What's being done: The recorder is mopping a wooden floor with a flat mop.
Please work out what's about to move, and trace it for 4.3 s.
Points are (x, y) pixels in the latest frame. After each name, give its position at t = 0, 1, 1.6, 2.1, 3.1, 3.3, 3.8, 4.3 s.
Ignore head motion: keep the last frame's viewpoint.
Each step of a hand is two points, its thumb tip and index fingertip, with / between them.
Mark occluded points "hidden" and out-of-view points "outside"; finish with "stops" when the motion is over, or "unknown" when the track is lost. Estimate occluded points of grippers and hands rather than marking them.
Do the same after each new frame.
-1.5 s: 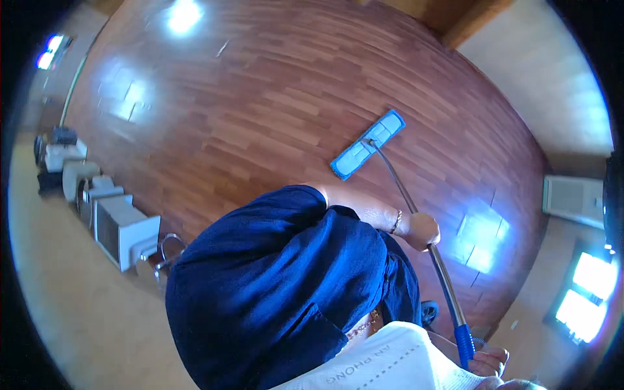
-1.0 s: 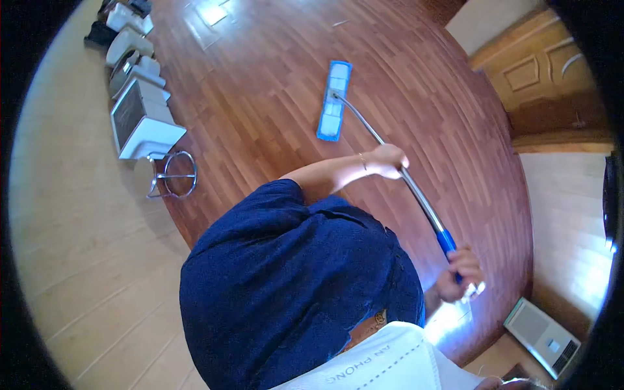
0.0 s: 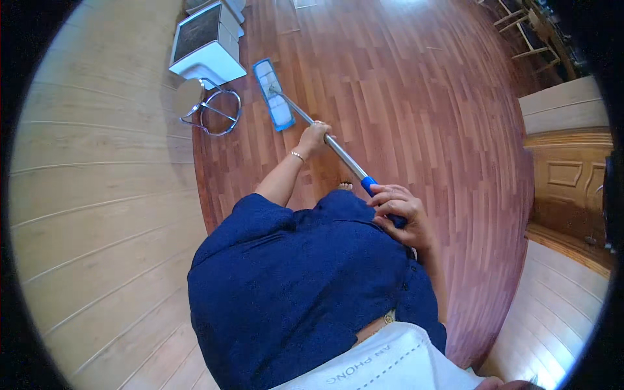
flat mop with blue head and metal handle: (306, 117) (439, 205) (421, 262) (327, 248) (264, 298) (270, 285) (309, 251) (327, 243)
left hand: (334, 138)/(325, 137) (434, 223)/(429, 216) (431, 289)/(432, 284) (378, 257)/(373, 253) (307, 262)/(301, 265) (311, 250)/(305, 255) (352, 224)/(341, 224) (339, 248)/(340, 227)
right hand: (376, 220)/(379, 215) (422, 334)/(426, 334) outside outside/(418, 389) (376, 361)/(372, 353) (378, 332)/(380, 326) (383, 357)/(392, 353) (326, 330)/(326, 323)

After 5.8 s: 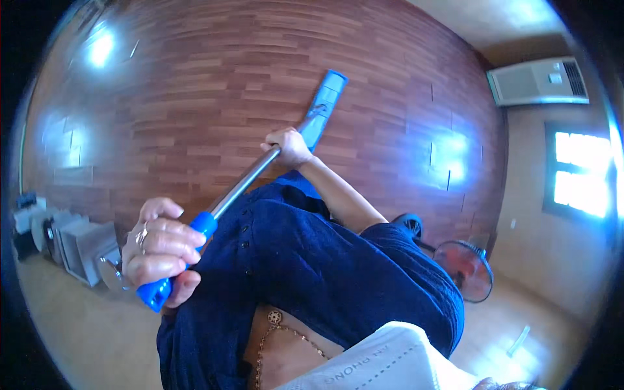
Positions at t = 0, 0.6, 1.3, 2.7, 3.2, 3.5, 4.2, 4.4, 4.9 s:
flat mop with blue head and metal handle: (303, 130) (364, 183) (366, 128) (208, 197) (252, 97) (301, 93) (350, 115) (344, 125) (312, 110)
left hand: (203, 271)/(182, 261) (334, 184)/(333, 173) (352, 185)/(356, 171) (353, 318)/(312, 329) (296, 216)/(273, 222) (313, 162)/(303, 153) (306, 127)/(309, 119) (291, 126)/(297, 117) (255, 129)/(251, 118)
right hand: (267, 148)/(277, 150) (356, 178)/(361, 186) (353, 124)/(358, 126) (231, 235)/(234, 218) (238, 134)/(246, 129) (283, 97)/(294, 93) (346, 119)/(352, 121) (345, 129)/(351, 133) (316, 114)/(325, 117)

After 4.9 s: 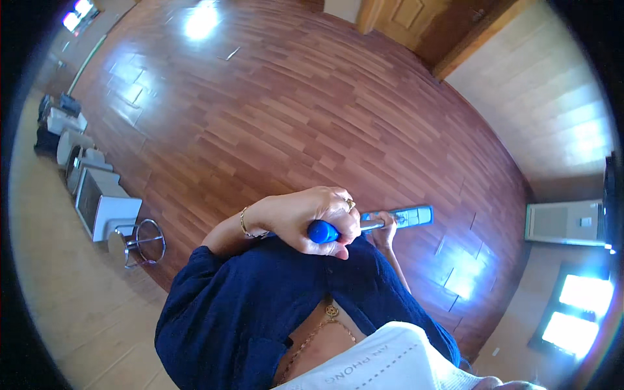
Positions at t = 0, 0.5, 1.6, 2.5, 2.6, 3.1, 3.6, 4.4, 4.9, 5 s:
flat mop with blue head and metal handle: (373, 226) (330, 152) (303, 102) (195, 116) (188, 128) (182, 180) (213, 222) (221, 135) (319, 110) (335, 116)
left hand: (337, 255)/(338, 246) (324, 212)/(312, 204) (336, 132)/(333, 127) (228, 125)/(229, 122) (221, 134)/(220, 133) (213, 170)/(212, 169) (254, 201)/(248, 198) (264, 154)/(264, 151) (360, 161)/(359, 155) (372, 172)/(371, 164)
right hand: (370, 216)/(376, 222) (320, 153)/(330, 152) (426, 153)/(419, 150) (250, 132)/(253, 122) (243, 131)/(243, 122) (244, 104)/(237, 105) (247, 31)/(241, 56) (357, 109)/(328, 121) (509, 209)/(458, 221) (486, 237)/(460, 240)

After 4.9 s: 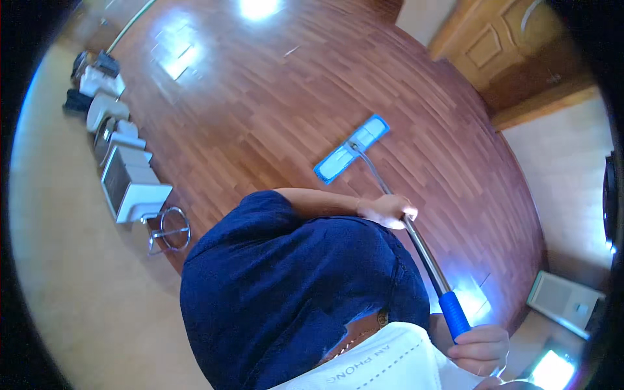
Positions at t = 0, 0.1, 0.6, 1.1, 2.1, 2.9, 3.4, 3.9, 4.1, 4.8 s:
flat mop with blue head and metal handle: (385, 187) (398, 195) (403, 198) (359, 128) (243, 158) (267, 130) (288, 75) (263, 64) (242, 68) (183, 138)
left hand: (405, 227)/(406, 221) (413, 240)/(414, 233) (406, 250)/(409, 243) (381, 164)/(377, 159) (277, 161)/(272, 164) (304, 144)/(298, 147) (322, 107)/(319, 104) (290, 90)/(290, 86) (269, 93)/(268, 89) (213, 142)/(212, 146)
right hand: (477, 387)/(452, 366) (457, 389)/(447, 374) (412, 378)/(420, 373) (387, 251)/(397, 244) (332, 178)/(320, 170) (372, 153)/(352, 142) (333, 128)/(335, 113) (295, 102)/(293, 92) (277, 100)/(274, 91) (241, 138)/(233, 135)

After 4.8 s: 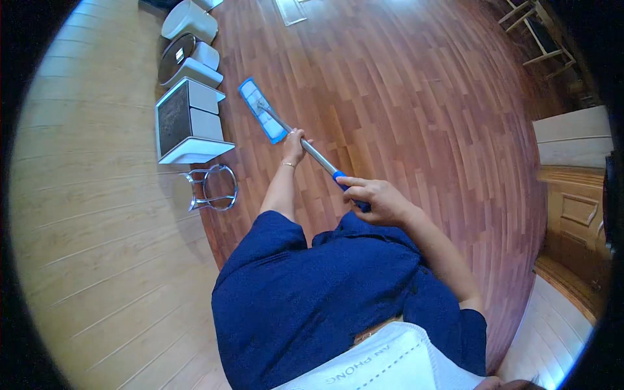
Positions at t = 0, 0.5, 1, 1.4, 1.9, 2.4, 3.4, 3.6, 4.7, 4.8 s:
flat mop with blue head and metal handle: (287, 128) (330, 147) (432, 179) (485, 192) (459, 161) (474, 220) (448, 323) (456, 322) (522, 263) (523, 251)
left hand: (313, 133)/(309, 137) (353, 152)/(345, 157) (427, 187)/(421, 180) (391, 243)/(427, 169) (393, 224)/(382, 210) (393, 224)/(389, 201) (464, 324)/(468, 322) (473, 322)/(478, 320) (509, 273)/(519, 266) (502, 285)/(515, 275)
right hand: (361, 207)/(354, 199) (419, 245)/(413, 237) (407, 337)/(421, 322) (400, 226)/(419, 197) (397, 148)/(405, 147) (418, 180)/(419, 181) (440, 301)/(434, 311) (444, 304)/(439, 312) (483, 229)/(487, 229) (478, 222)/(483, 220)

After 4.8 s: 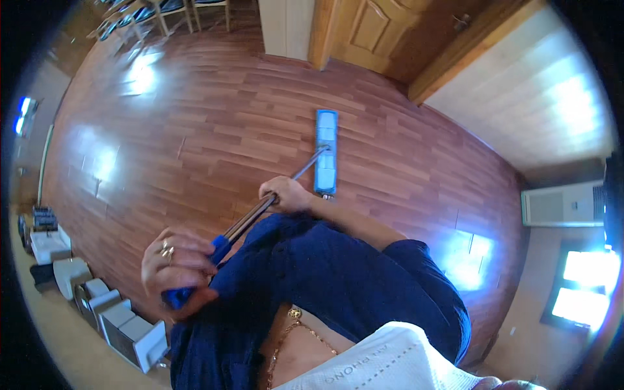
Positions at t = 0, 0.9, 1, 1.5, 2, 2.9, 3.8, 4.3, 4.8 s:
flat mop with blue head and metal handle: (298, 175) (343, 148) (359, 152) (410, 179) (376, 160) (278, 90) (347, 160) (294, 161) (198, 177)
left hand: (224, 291)/(207, 280) (339, 225)/(325, 209) (351, 210)/(339, 195) (401, 193)/(402, 184) (380, 206)/(372, 199) (326, 179)/(305, 152) (391, 177)/(388, 175) (352, 179)/(346, 172) (223, 169)/(226, 172)
right hand: (266, 207)/(268, 199) (318, 152)/(330, 155) (338, 152)/(347, 155) (394, 178)/(402, 183) (351, 162)/(362, 165) (295, 102)/(291, 104) (445, 176)/(444, 161) (463, 183)/(466, 179) (279, 205)/(271, 193)

